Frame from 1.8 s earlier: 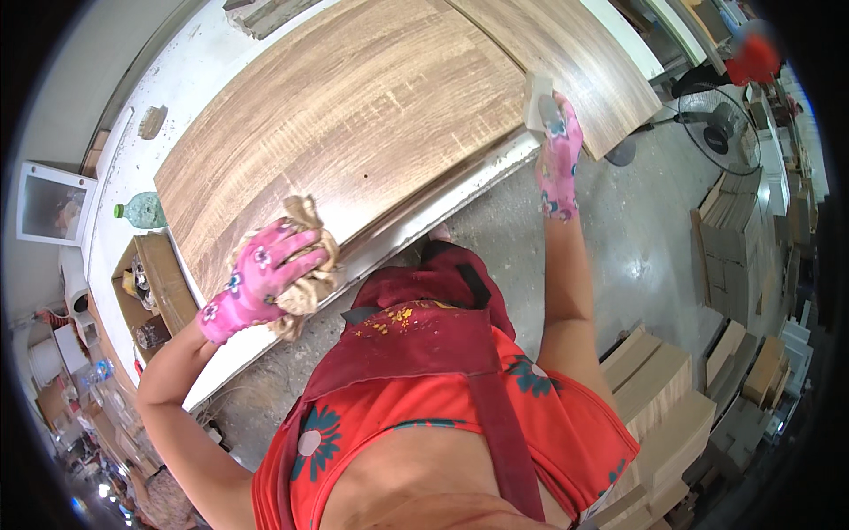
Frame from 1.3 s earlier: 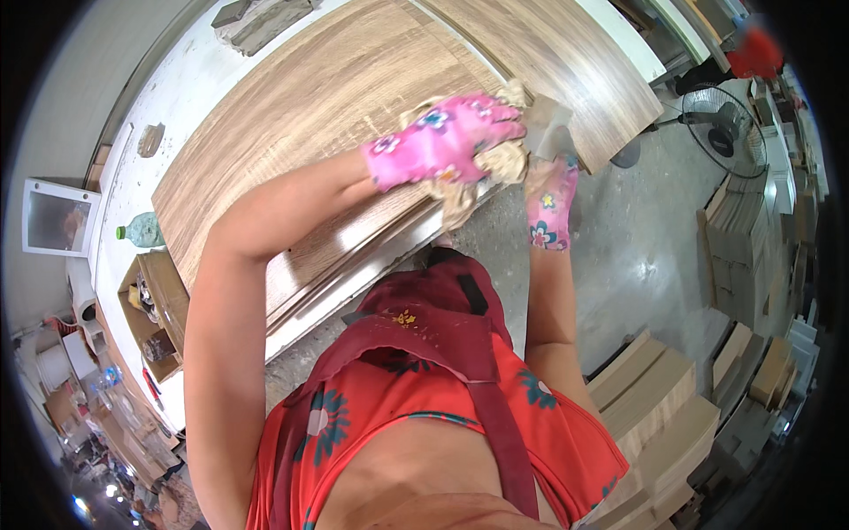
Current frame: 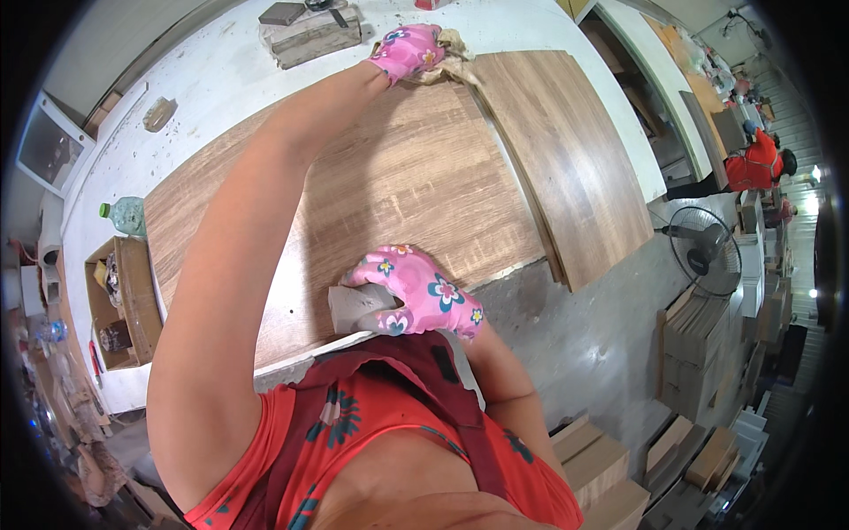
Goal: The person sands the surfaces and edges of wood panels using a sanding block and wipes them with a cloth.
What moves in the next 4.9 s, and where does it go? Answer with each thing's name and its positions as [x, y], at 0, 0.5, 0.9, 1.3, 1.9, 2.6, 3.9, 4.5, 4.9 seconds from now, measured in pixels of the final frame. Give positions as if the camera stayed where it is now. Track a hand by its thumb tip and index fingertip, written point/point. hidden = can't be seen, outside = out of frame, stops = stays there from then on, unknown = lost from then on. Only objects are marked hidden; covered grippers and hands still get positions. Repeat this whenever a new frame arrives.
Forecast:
crumpled beige cloth: [448, 61] [491, 157] [418, 59] [249, 113] [324, 103] [144, 236] [342, 72] [292, 109] [162, 231]
gray sanding block: [358, 309] [362, 307] [370, 294] [382, 284] [429, 67] [372, 50] [428, 44] [475, 29] [423, 27]
wood-grain panel: [358, 199] [358, 199] [358, 199] [358, 199] [326, 202] [305, 219] [334, 225] [352, 207] [306, 240]
left hand: [439, 51]/[436, 35] [499, 157]/[521, 136] [428, 62]/[427, 44] [241, 120]/[237, 98] [302, 98]/[291, 95] [136, 223]/[126, 205] [300, 97]/[325, 91] [274, 125]/[265, 98] [158, 243]/[140, 220]
right hand: [374, 325]/[354, 283] [382, 320]/[360, 276] [384, 315]/[373, 269] [384, 300]/[377, 255] [412, 56]/[403, 53] [377, 53]/[378, 47] [440, 51]/[435, 44] [457, 41]/[448, 39] [424, 31]/[422, 30]

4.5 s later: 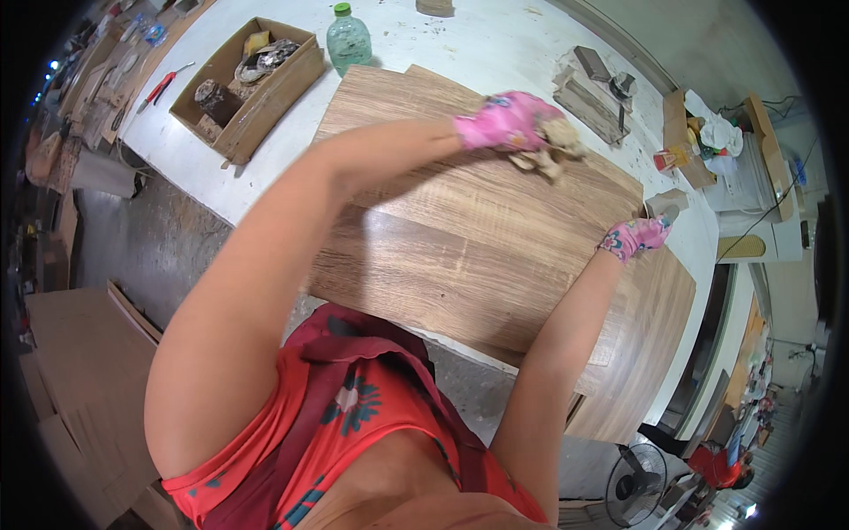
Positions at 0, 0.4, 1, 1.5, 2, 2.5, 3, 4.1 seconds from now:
crumpled beige cloth: [548, 143] [351, 93] [302, 133] [300, 344] [261, 266] [271, 190] [282, 153] [625, 293]
gray sanding block: [666, 205] [647, 176] [626, 157] [629, 155] [636, 157] [618, 306] [576, 388] [542, 470]
wood-grain panel: [471, 225] [442, 222] [430, 231] [427, 231] [442, 234] [473, 245] [472, 272] [617, 366]
left hand: [528, 138]/[536, 111] [336, 97]/[343, 62] [300, 149]/[287, 114] [302, 364]/[282, 311] [264, 293]/[254, 258] [262, 221]/[256, 190] [274, 165]/[274, 134] [626, 291]/[640, 290]
right hand: [649, 200]/[646, 193] [646, 181]/[643, 176] [633, 161]/[630, 155] [635, 153]/[633, 151] [628, 165]/[627, 170] [616, 315]/[619, 303] [571, 399]/[584, 386] [542, 480]/[547, 471]

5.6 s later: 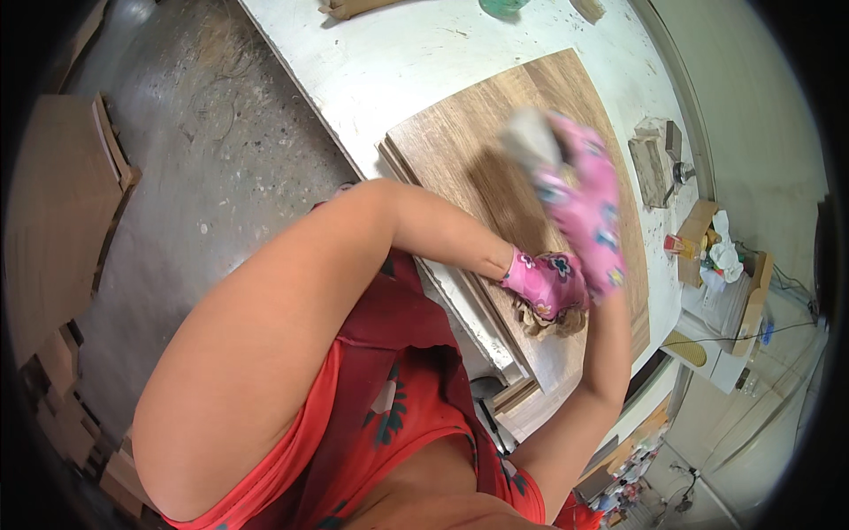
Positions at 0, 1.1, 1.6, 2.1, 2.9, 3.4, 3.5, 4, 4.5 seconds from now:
crumpled beige cloth: [550, 315] [538, 312] [561, 307] [558, 303] [566, 300] [544, 103] [536, 105] [525, 130] [548, 125]
gray sanding block: [531, 142] [556, 36] [617, 154] [648, 295] [534, 392] [535, 381] [527, 372] [413, 210] [411, 188]
wood-grain panel: [524, 199] [524, 199] [524, 199] [524, 199] [524, 199] [506, 207] [501, 200] [508, 207] [507, 215]
left hand: [554, 301]/[573, 299] [556, 305]/[577, 300] [538, 289]/[586, 295] [540, 289]/[586, 290] [557, 303]/[592, 285] [543, 90]/[567, 76] [533, 79]/[556, 65] [529, 82]/[548, 76] [540, 122]/[580, 104]
right hand: [528, 157]/[544, 113] [557, 37]/[569, 46] [617, 158]/[621, 168] [648, 291]/[647, 298] [535, 392]/[550, 393] [524, 375]/[543, 391] [518, 365]/[540, 383] [389, 224]/[430, 214] [397, 207]/[423, 197]

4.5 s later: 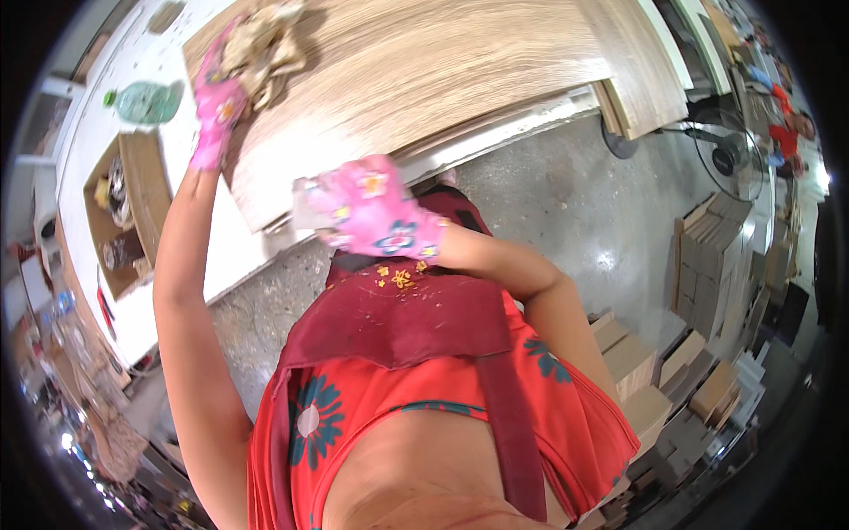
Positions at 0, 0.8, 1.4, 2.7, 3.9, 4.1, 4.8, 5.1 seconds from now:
crumpled beige cloth: [265, 50] [461, 125] [592, 97] outside [322, 275] [242, 267] [130, 127] [62, 128]
gray sanding block: [312, 204] [608, 68] [659, 125] [502, 67] [512, 61] [548, 16] outside outside
wood-grain panel: [398, 73] [393, 43] [393, 43] [393, 43] [369, 108] [378, 99] [342, 48] outside
left hand: [260, 61]/[240, 22] [448, 159]/[485, 94] [597, 90]/[608, 76] outside [296, 268]/[290, 256] [236, 269]/[235, 259] [115, 157]/[120, 141] [59, 177]/[58, 154]
right hand: [329, 221]/[324, 191] [614, 73]/[616, 66] [645, 124]/[646, 110] [508, 75]/[497, 46] [518, 56]/[503, 41] [552, 7]/[541, 2] outside outside

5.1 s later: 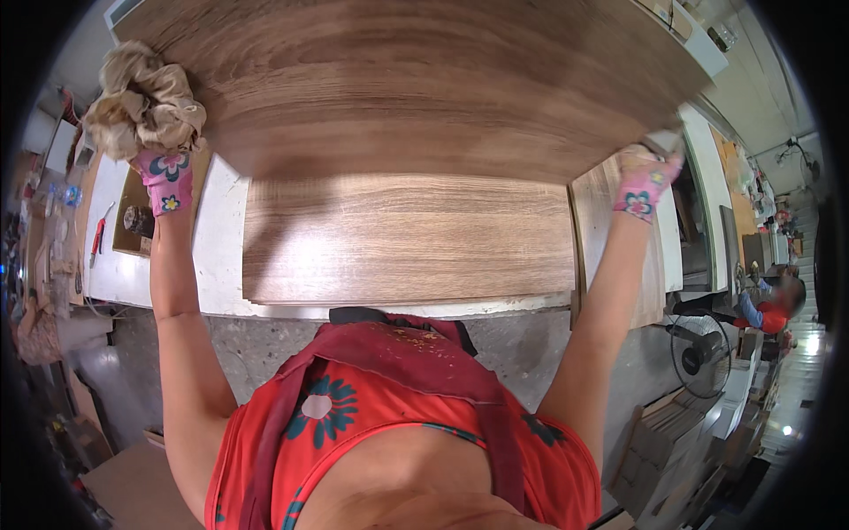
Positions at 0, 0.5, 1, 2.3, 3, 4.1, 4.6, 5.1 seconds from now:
crumpled beige cloth: [143, 103] [181, 260] [306, 254] [430, 272] [436, 269] [433, 275] [313, 167] [322, 187]
gray sanding block: [662, 140] [639, 205] [612, 187] [259, 109] [509, 101] [584, 286] [578, 297] [414, 323]
wood-grain panel: [411, 79] [394, 220] [414, 203] [400, 207] [400, 207] [400, 207] [410, 206] [413, 209]
left hand: [123, 143]/[131, 122] [195, 245]/[195, 230] [296, 246]/[290, 201] [445, 299]/[464, 254] [419, 302]/[453, 247] [424, 279]/[441, 241] [303, 159]/[307, 124] [320, 163]/[319, 126]
right hand: [674, 138]/[664, 119] [656, 219]/[635, 191] [624, 187]/[615, 169] [256, 114]/[273, 100] [507, 102]/[522, 99] [582, 289]/[597, 271] [564, 303]/[593, 292] [405, 343]/[429, 311]

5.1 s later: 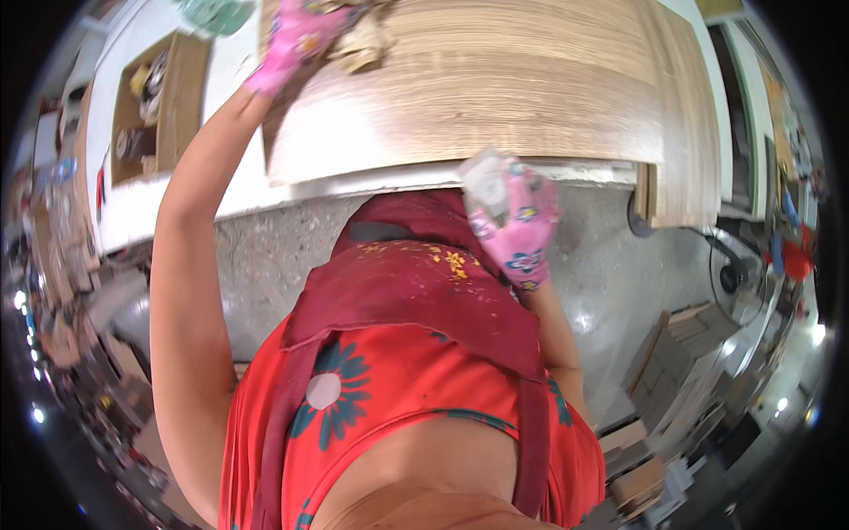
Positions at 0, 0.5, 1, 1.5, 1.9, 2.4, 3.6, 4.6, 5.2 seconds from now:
crumpled beige cloth: [361, 33] [360, 40] [344, 17] [320, 19] [313, 21] [433, 155] [606, 143] [244, 187] [283, 62]
gray sanding block: [486, 182] [260, 187] [558, 164] [652, 160] [659, 166] [661, 191] [646, 45] [657, 49] [627, 8]
wood-grain panel: [458, 73] [484, 65] [463, 69] [440, 68] [435, 64] [434, 55] [434, 55] [461, 63] [442, 76]
left hand: [357, 7]/outside [354, 8]/outside [333, 12]/outside [302, 21]/outside [297, 22]/outside [416, 175]/[462, 134] [598, 145]/[650, 135] [251, 181]/[241, 154] [277, 55]/[249, 27]
right hand: [474, 207]/[505, 166] [282, 209]/[266, 187] [549, 184]/[569, 161] [650, 170]/[675, 157] [654, 179]/[677, 162] [663, 199]/[673, 186] [656, 53]/[644, 48] [664, 56]/[665, 42] [628, 12]/[639, 7]

